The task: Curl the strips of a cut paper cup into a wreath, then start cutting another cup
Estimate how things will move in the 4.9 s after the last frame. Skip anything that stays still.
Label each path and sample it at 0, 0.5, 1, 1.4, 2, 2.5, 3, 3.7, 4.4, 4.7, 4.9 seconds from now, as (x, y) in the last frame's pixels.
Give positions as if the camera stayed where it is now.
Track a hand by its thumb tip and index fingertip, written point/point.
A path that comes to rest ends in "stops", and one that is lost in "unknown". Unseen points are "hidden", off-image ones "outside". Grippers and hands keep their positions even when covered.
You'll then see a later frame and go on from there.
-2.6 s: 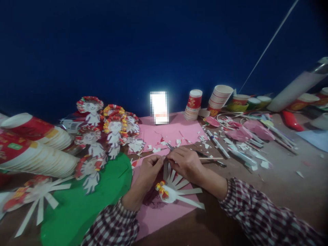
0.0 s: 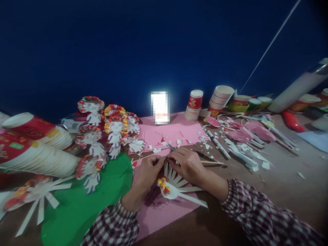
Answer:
left hand: (167, 157)/(166, 164) (167, 158)/(167, 162) (167, 159)/(168, 159) (168, 159)/(170, 158) (169, 159)/(168, 161) (168, 158)/(167, 163) (168, 159)/(167, 162) (169, 160)/(169, 160) (168, 159)/(166, 163) stops

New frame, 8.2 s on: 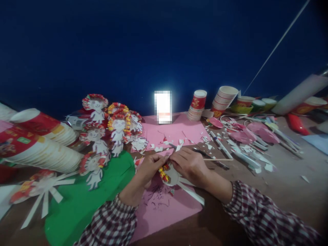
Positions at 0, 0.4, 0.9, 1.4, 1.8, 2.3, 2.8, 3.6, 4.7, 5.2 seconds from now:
paper cup cut into strips: (172, 177) (171, 176) (170, 176) (171, 175) (172, 176) (171, 176) (170, 175) (167, 173) (165, 168) (168, 165)
thin wooden stick: (208, 160) (206, 159) (206, 159) (208, 163) (208, 163) (207, 162) (206, 161) (205, 161) (201, 155) (179, 154)
left hand: (171, 156)/(169, 164) (170, 157)/(168, 163) (170, 160)/(169, 162) (171, 158)/(170, 162) (171, 158)/(172, 161) (171, 159)/(169, 166) (171, 160)/(169, 166) (169, 162)/(169, 163) (166, 159)/(167, 160) (165, 156)/(164, 156)
right hand: (173, 161)/(171, 161) (172, 161)/(172, 161) (173, 161)/(172, 162) (173, 160)/(173, 163) (173, 161)/(173, 163) (173, 162)/(173, 164) (172, 162)/(172, 164) (170, 166)/(167, 162) (171, 165)/(163, 161) (188, 153)/(182, 146)

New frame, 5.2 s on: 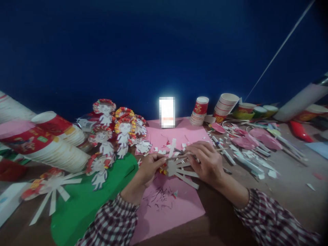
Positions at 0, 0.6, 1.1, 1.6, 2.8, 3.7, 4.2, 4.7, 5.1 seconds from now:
paper cup cut into strips: (172, 167) (166, 157) (167, 156) (166, 156) (172, 160) (175, 163) (177, 164) (172, 160) (174, 162)
thin wooden stick: (182, 156) (181, 127) (179, 128) (178, 128) (190, 139) (186, 152) (201, 153) (192, 146) (193, 152)
black-handled scissors: hidden hidden hidden (196, 158) (209, 150) hidden hidden (214, 147) (214, 147)
left hand: (169, 158)/(167, 158) (159, 151)/(157, 149) (159, 151)/(158, 150) (158, 152)/(157, 150) (167, 155)/(163, 152) (169, 156)/(167, 155) (171, 159)/(170, 158) (167, 154)/(164, 153) (168, 156)/(166, 150)
right hand: (191, 156)/(186, 149) (199, 147)/(193, 148) (191, 160)/(187, 156) (196, 156)/(195, 155) (190, 163)/(188, 158) (190, 156)/(185, 151) (189, 156)/(184, 154) (199, 151)/(194, 146) (195, 155)/(190, 150)

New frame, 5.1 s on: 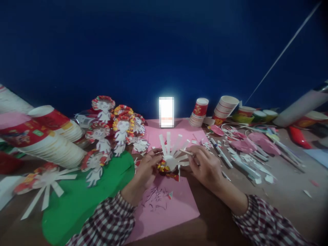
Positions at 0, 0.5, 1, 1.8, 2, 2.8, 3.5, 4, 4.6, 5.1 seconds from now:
paper cup cut into strips: (170, 162) (170, 163) (169, 166) (169, 182) (170, 183) (167, 186) (167, 183) (154, 162) (165, 184) (172, 189)
thin wooden stick: (190, 153) (191, 158) (193, 162) (199, 158) (195, 154) (195, 160) (190, 154) (196, 154) (198, 153) (192, 154)
left hand: (164, 156)/(163, 150) (164, 155)/(161, 159) (161, 152)/(160, 154) (165, 156)/(164, 156) (166, 157)/(165, 156) (168, 158)/(168, 158) (160, 153)/(160, 153) (137, 142)/(139, 141) (162, 152)/(161, 151) (168, 158)/(169, 160)
right hand: (192, 157)/(187, 151) (193, 159)/(185, 153) (191, 161)/(182, 156) (188, 159)/(182, 152) (189, 156)/(185, 153) (180, 162)/(173, 159) (187, 156)/(183, 154) (192, 152)/(188, 149) (193, 151)/(189, 148) (187, 151)/(181, 148)

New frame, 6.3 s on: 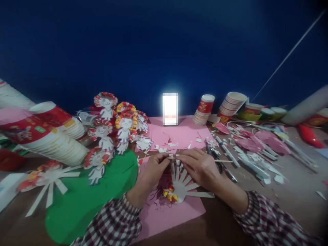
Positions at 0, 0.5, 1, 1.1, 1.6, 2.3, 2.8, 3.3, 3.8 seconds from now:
paper cup cut into strips: (178, 189) (179, 190) (179, 192) (177, 193) stops
thin wooden stick: (205, 160) (206, 159) (204, 158) (203, 159) (204, 162) (210, 163) (211, 162) stops

